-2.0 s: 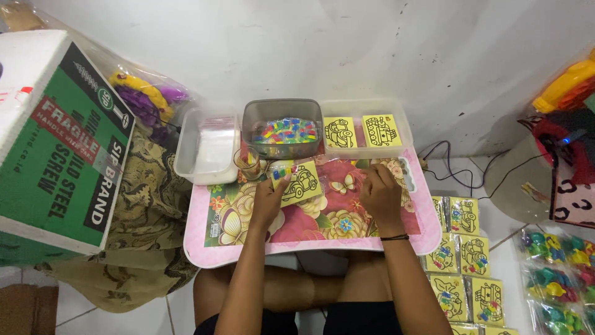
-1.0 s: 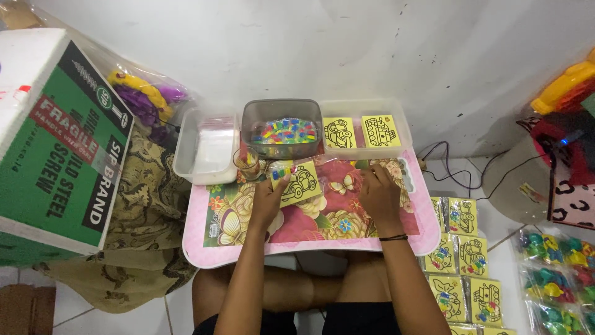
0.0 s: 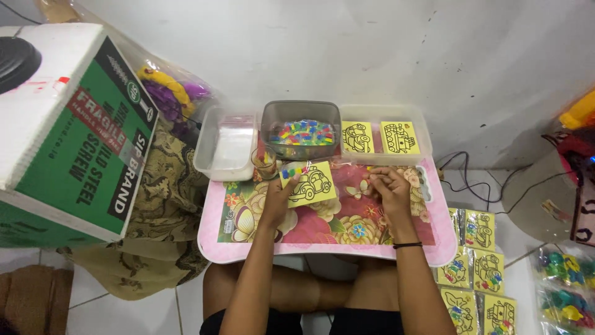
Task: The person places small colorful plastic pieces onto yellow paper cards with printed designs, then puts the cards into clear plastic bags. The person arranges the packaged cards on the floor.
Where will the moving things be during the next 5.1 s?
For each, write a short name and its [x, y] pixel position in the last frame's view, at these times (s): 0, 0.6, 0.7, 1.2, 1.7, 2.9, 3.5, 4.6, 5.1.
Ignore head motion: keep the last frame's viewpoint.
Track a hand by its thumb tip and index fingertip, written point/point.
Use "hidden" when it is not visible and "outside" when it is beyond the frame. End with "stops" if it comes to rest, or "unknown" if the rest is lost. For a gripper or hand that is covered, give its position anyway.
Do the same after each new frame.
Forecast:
clear plastic bag: [357, 177] [353, 184] [352, 185] [352, 189] [351, 182] [329, 170] [321, 182] [321, 174] [319, 174]
left hand: [302, 172]/[303, 183] [308, 179]/[308, 189] [309, 178]/[309, 188] [319, 194]/[312, 190] [317, 191]/[311, 187] [308, 184]/[309, 189] [319, 196]/[300, 153] [307, 185]/[295, 159] [309, 184]/[296, 157]
right hand: [371, 177]/[371, 171] [332, 191]/[329, 187] [324, 191]/[320, 184] [326, 198]/[321, 190] [332, 183]/[333, 177] [334, 185]/[359, 151] [338, 187]/[359, 150] [340, 182]/[352, 151] [339, 181]/[349, 154]

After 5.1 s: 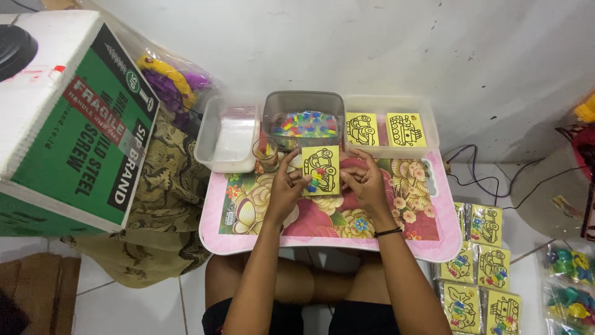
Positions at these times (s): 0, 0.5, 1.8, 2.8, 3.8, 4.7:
yellow car-print card with colorful pieces: [321, 171] [323, 175] [326, 188] [325, 183] [386, 201] [531, 314]
clear plastic bag: [322, 167] [323, 171] [326, 186] [325, 182] [387, 200] [531, 314]
left hand: [311, 177]/[298, 150] [313, 177]/[307, 152] [306, 173]/[309, 164] [309, 173]/[312, 179] stops
right hand: [342, 174]/[352, 147] [341, 176]/[354, 147] [337, 181]/[338, 161] [341, 174]/[350, 150] [402, 194]/[410, 179] [553, 310]/[558, 308]

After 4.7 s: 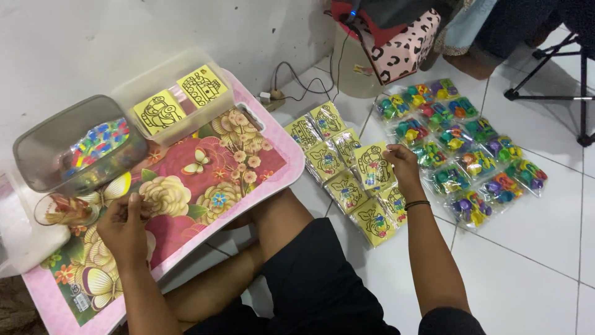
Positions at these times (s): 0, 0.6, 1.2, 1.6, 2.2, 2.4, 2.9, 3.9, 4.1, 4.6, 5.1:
yellow car-print card with colorful pieces: [374, 166] [399, 203] [395, 203] [394, 208] hidden hidden hidden hidden hidden hidden hidden
clear plastic bag: [374, 166] [399, 203] [395, 203] [394, 208] hidden hidden hidden hidden hidden hidden hidden
clear plastic bag: hidden hidden hidden hidden hidden hidden hidden [13, 216] [10, 219] outside [144, 173]
left hand: [134, 195]/[142, 200] [136, 194]/[144, 199] [135, 194]/[145, 202] [134, 195]/[144, 203] [135, 199]/[141, 201] [132, 198]/[139, 201] [80, 219]/[108, 223] [27, 230]/[31, 228] [31, 225]/[14, 227] outside [109, 209]/[125, 200]
right hand: [384, 152]/[386, 148] [407, 190]/[406, 183] [392, 199]/[396, 177] [399, 192]/[402, 168] [343, 142]/[346, 114] [273, 130]/[267, 104] [151, 183]/[132, 174] [156, 184]/[146, 177] [156, 184]/[146, 179] [154, 180]/[147, 172] [181, 124]/[156, 151]

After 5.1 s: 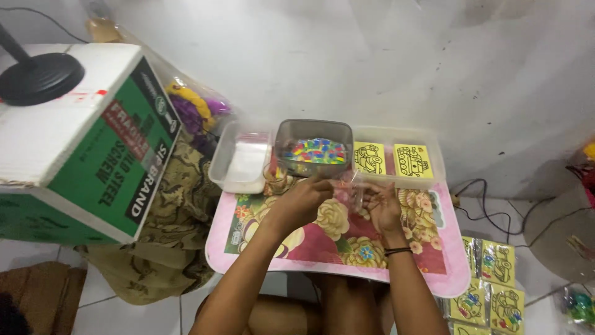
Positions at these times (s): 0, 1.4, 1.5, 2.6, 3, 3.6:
left hand: [315, 201]/[327, 203] [326, 191]/[325, 192] [325, 192]/[323, 194] [323, 195]/[318, 208] [323, 195]/[315, 208] [318, 193]/[315, 207]
right hand: [395, 180]/[357, 182] [366, 183]/[364, 184] [367, 183]/[363, 184] [365, 187]/[355, 202] [394, 183]/[391, 172] [381, 125]/[376, 129]

